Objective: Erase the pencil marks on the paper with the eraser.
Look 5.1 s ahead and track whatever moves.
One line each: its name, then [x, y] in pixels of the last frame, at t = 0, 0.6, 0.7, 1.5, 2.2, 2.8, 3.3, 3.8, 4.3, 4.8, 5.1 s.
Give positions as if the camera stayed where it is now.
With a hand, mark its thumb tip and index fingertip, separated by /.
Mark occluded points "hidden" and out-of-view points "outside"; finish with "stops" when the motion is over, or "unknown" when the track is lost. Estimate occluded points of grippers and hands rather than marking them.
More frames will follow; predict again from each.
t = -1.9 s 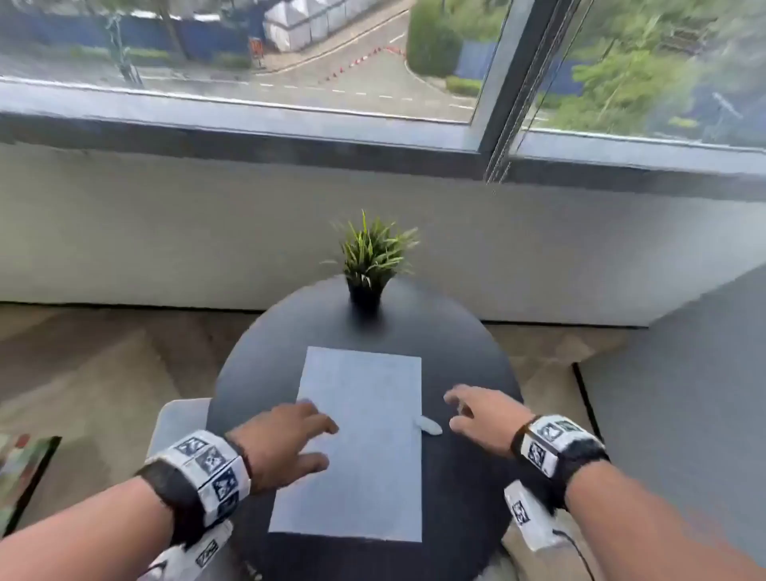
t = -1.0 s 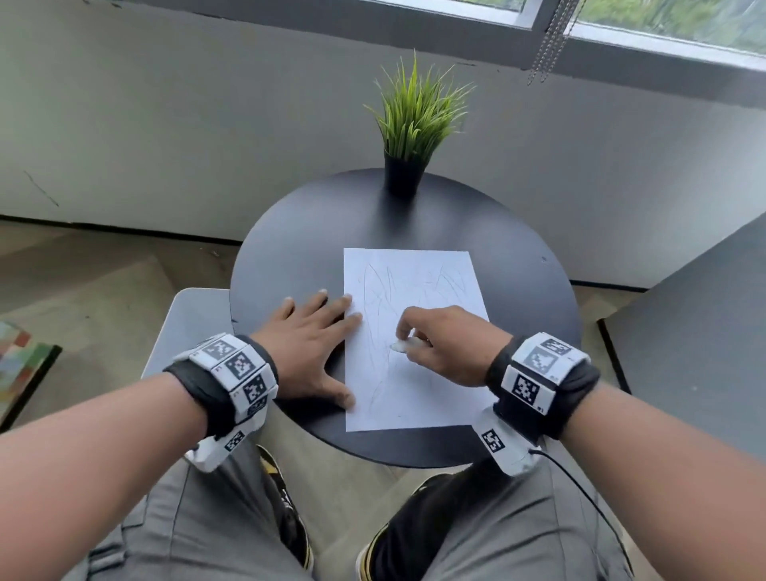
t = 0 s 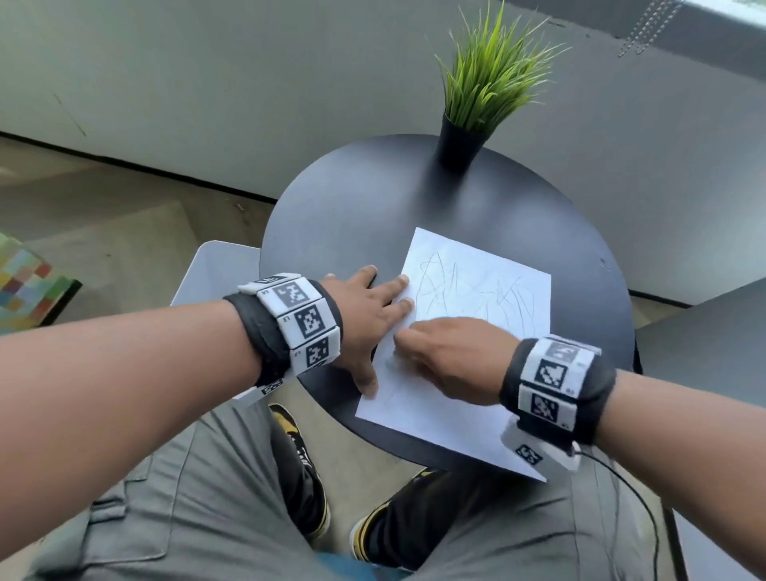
small white eraser: [426, 315] [430, 320] [431, 321] [438, 340] [444, 358] [450, 360] [457, 363] [470, 350] [444, 339] [413, 391] [412, 400]
white paper sheet with pencil scribbles: [464, 345] [464, 340] [464, 342] [473, 327] [471, 324] [471, 322] [474, 269] [453, 305] [451, 305] [456, 307] [457, 308]
left hand: [373, 396]/[407, 301] [371, 397]/[418, 308] [373, 393]/[424, 307] [394, 416]/[424, 301] [394, 416]/[425, 299] [395, 415]/[426, 298] [394, 417]/[423, 303] [439, 414]/[445, 318] [409, 415]/[436, 310] stops
right hand: [421, 365]/[415, 359] [429, 386]/[419, 380] [440, 328]/[445, 325] [415, 423]/[426, 422] [448, 361]/[464, 367] [463, 368]/[472, 370] [460, 364]/[476, 363] [474, 347]/[475, 344] [438, 331]/[454, 332] [410, 390]/[419, 386] [404, 397]/[416, 397]

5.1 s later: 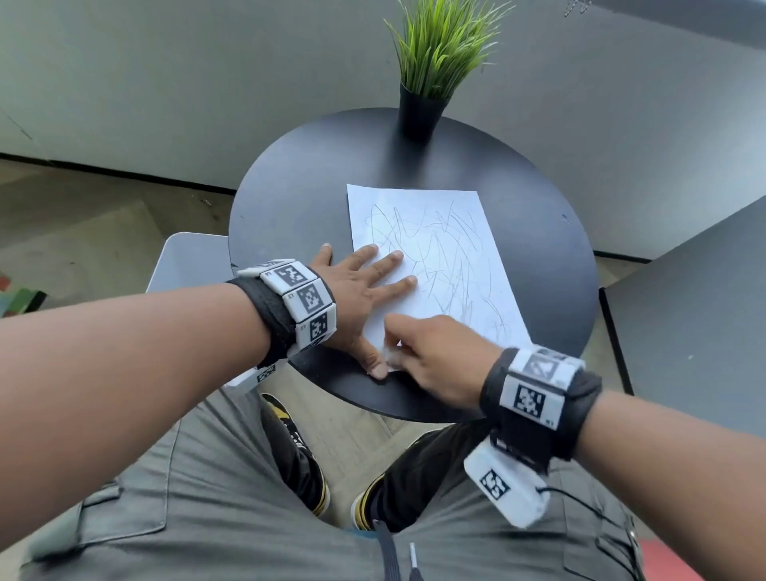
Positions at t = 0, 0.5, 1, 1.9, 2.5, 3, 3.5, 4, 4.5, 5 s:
small white eraser: [391, 357] [417, 327] [432, 307] [452, 309] [432, 330] [417, 357] [471, 318] [426, 355] [467, 320] [415, 363]
white paper sheet with pencil scribbles: [431, 273] [429, 272] [430, 273] [430, 274] [428, 276] [426, 278] [398, 269] [394, 268] stops
left hand: [389, 375]/[412, 274] [391, 378]/[421, 283] [392, 377]/[422, 283] [395, 379]/[431, 289] [409, 372]/[437, 294] [406, 375]/[438, 293] [409, 373]/[430, 286] [399, 384]/[445, 287] [402, 383]/[450, 294] [401, 381]/[449, 293]
right hand: [385, 356]/[396, 356] [412, 321]/[429, 326] [427, 300]/[440, 306] [446, 305]/[464, 316] [433, 325]/[443, 327] [418, 355]/[432, 357] [472, 310]/[486, 321] [429, 355]/[444, 355] [467, 314]/[480, 319] [418, 363]/[428, 360]

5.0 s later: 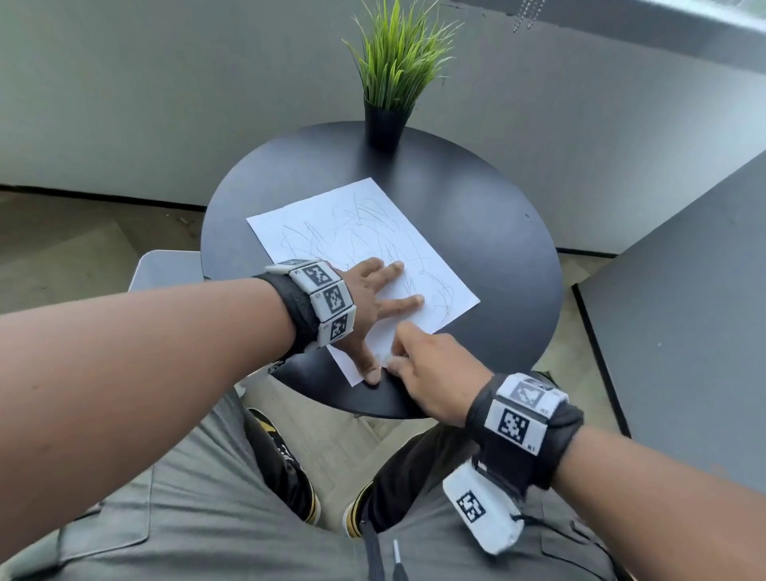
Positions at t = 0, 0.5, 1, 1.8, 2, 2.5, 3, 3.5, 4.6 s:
small white eraser: [388, 362] [448, 305] [424, 346] [447, 312] [445, 312] [440, 312] [435, 312] [405, 300] hidden
white paper sheet with pencil scribbles: [360, 272] [359, 272] [350, 279] [349, 280] [350, 279] [349, 279] [367, 281] [372, 289] [371, 289]
left hand: [376, 380]/[419, 294] [379, 382]/[419, 294] [396, 371]/[422, 295] [391, 374]/[427, 290] [392, 372]/[423, 286] [390, 373]/[418, 283] [375, 371]/[377, 279] [360, 380]/[380, 277] [355, 381]/[379, 275]
right hand: [390, 361]/[401, 358] [448, 298]/[461, 305] [430, 347]/[437, 340] [462, 315]/[462, 309] [434, 344]/[436, 336] [424, 337]/[417, 326] [436, 306]/[450, 305] [401, 295]/[416, 296] [366, 323]/[372, 305]

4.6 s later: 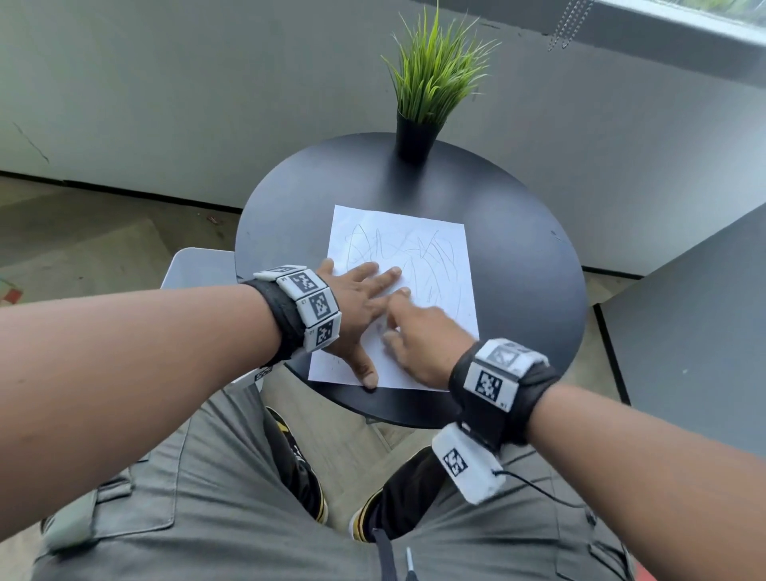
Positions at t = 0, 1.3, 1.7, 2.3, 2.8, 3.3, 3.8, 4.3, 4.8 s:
small white eraser: hidden [393, 369] [418, 327] [399, 311] [409, 312] [420, 313] hidden hidden hidden
left hand: [376, 387]/[403, 284] [370, 388]/[415, 298] [384, 377]/[400, 283] [383, 383]/[405, 283] [383, 384]/[402, 281] [385, 383]/[413, 286] [388, 384]/[416, 287] [388, 388]/[428, 297] [390, 386]/[427, 295]
right hand: [390, 330]/[396, 313] [390, 371]/[400, 368] [415, 324]/[425, 321] [399, 310]/[404, 303] [389, 364]/[392, 357] [420, 317]/[429, 312] [415, 346]/[418, 340] [418, 349]/[424, 339] [427, 337]/[433, 330]

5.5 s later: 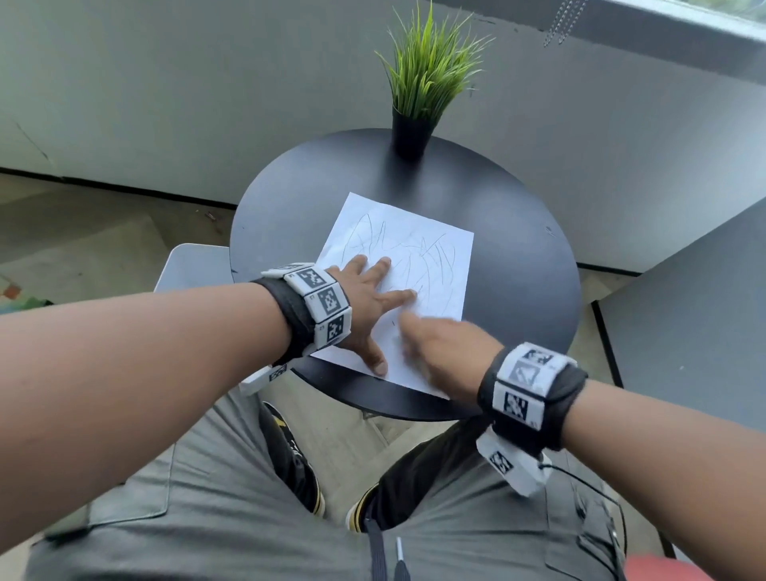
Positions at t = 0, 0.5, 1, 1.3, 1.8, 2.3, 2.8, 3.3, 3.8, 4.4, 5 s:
left hand: [386, 374]/[413, 289] [394, 381]/[420, 294] [393, 382]/[425, 290] [395, 383]/[429, 288] [397, 381]/[430, 285] [397, 378]/[426, 292] [395, 381]/[432, 295] [411, 383]/[431, 297] [407, 387]/[433, 296] stops
right hand: [414, 348]/[410, 339] [431, 321]/[438, 315] [417, 375]/[417, 366] [416, 375]/[421, 369] [439, 323]/[448, 319] [437, 315]/[449, 318] [428, 362]/[427, 357] [434, 341]/[425, 335] [434, 380]/[426, 374] [438, 351]/[429, 342] [444, 334]/[448, 331]

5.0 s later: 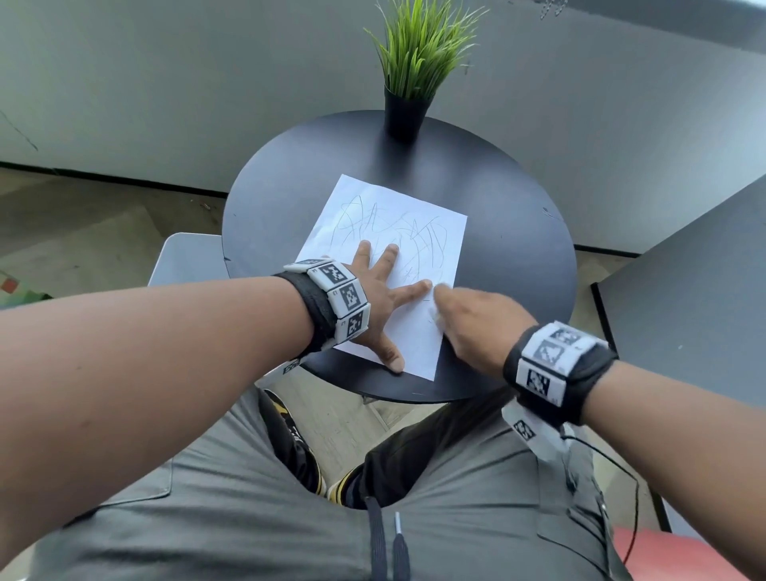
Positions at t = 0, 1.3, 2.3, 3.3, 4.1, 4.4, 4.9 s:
white paper sheet with pencil scribbles: [378, 276] [370, 293] [369, 295] [371, 305] stops
left hand: [405, 369]/[430, 276] [404, 374]/[420, 292] [410, 383]/[417, 284] [408, 379]/[410, 272] [413, 377]/[421, 271] [413, 379]/[421, 271] [411, 374]/[412, 270]
right hand: [439, 317]/[442, 314] [436, 305]/[453, 306] [434, 317]/[437, 312] [433, 338]/[438, 334] [442, 319]/[436, 310] [432, 312]/[432, 299] [444, 284]/[450, 280]

